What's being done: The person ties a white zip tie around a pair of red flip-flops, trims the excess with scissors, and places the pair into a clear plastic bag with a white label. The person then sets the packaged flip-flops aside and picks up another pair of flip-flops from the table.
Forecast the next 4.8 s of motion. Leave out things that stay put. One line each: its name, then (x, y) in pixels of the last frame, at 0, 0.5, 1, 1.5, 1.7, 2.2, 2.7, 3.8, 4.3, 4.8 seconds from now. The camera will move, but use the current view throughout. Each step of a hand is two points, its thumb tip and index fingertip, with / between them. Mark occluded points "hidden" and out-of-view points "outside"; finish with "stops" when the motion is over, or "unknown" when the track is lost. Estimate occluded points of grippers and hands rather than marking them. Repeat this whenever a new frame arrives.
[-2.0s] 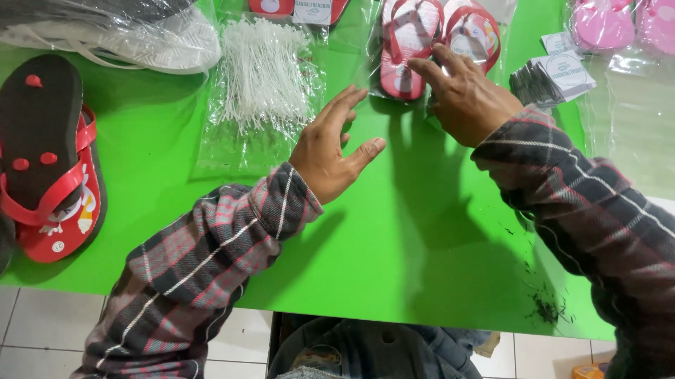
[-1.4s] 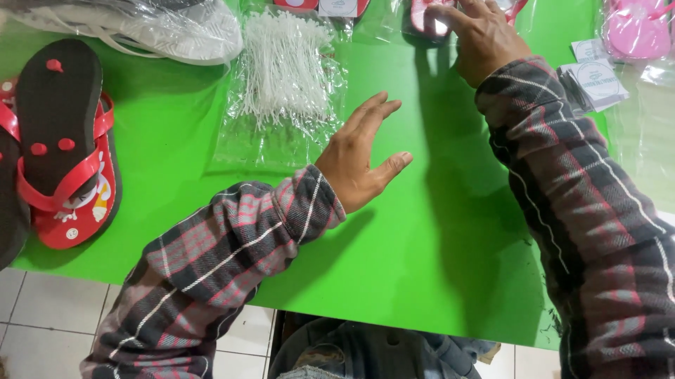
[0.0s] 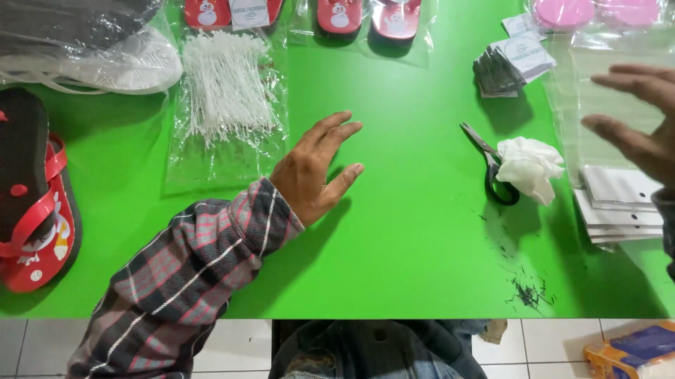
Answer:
crumpled white tissue: (528, 167) (532, 157) (471, 206) (567, 288) (552, 268) (620, 320) (553, 243) stops
stack of white paper labels: (513, 65) (513, 65) (513, 65) (513, 65) (513, 65) (513, 65) (513, 65) (502, 73) (504, 83) (503, 89)
left hand: (359, 167)/(357, 125) (363, 170)/(364, 133) (363, 172)/(364, 136) (362, 172)/(365, 138) (363, 173)/(365, 139) (363, 173)/(365, 139) (362, 175)/(364, 141) stops
right hand: (584, 121)/(591, 80) (541, 179)/(538, 147) (495, 228)/(461, 203) (589, 323)/(560, 304) (568, 297)/(537, 274) (610, 339)/(599, 320) (595, 203)/(573, 177) (501, 109)/(478, 31) (502, 105)/(484, 60) (509, 101)/(497, 69)

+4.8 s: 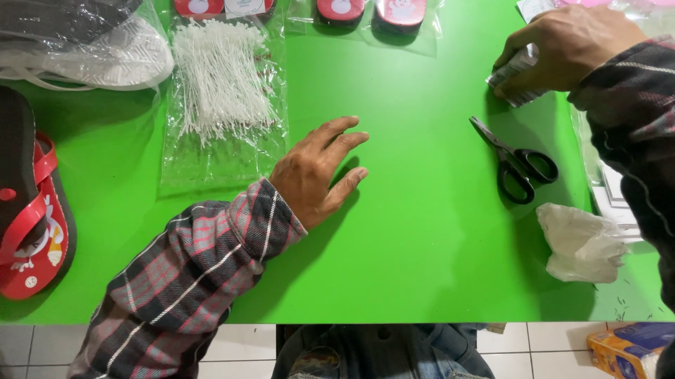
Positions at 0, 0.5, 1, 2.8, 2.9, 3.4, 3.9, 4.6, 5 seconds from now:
stack of white paper labels: (517, 77) (520, 79) (520, 73) (543, 69) stops
pair of red flip-flops with black soles: (28, 193) (28, 193) (28, 193) (28, 193) (28, 193) outside (2, 188) (6, 196) (10, 191)
left hand: (363, 170)/(363, 135) (363, 170)/(363, 136) (362, 170)/(363, 136) (106, 149)/(65, 111) (35, 171)/outside (82, 203)/outside (37, 192)/outside (64, 186)/outside (61, 184)/outside
right hand: (524, 90)/(511, 55) (547, 106)/(487, 35) (520, 117)/(498, 39) (548, 188)/(563, 100) (543, 215)/(548, 142) (508, 248)/(509, 189) (512, 243)/(511, 192) (510, 242)/(509, 190) (510, 239)/(512, 186)

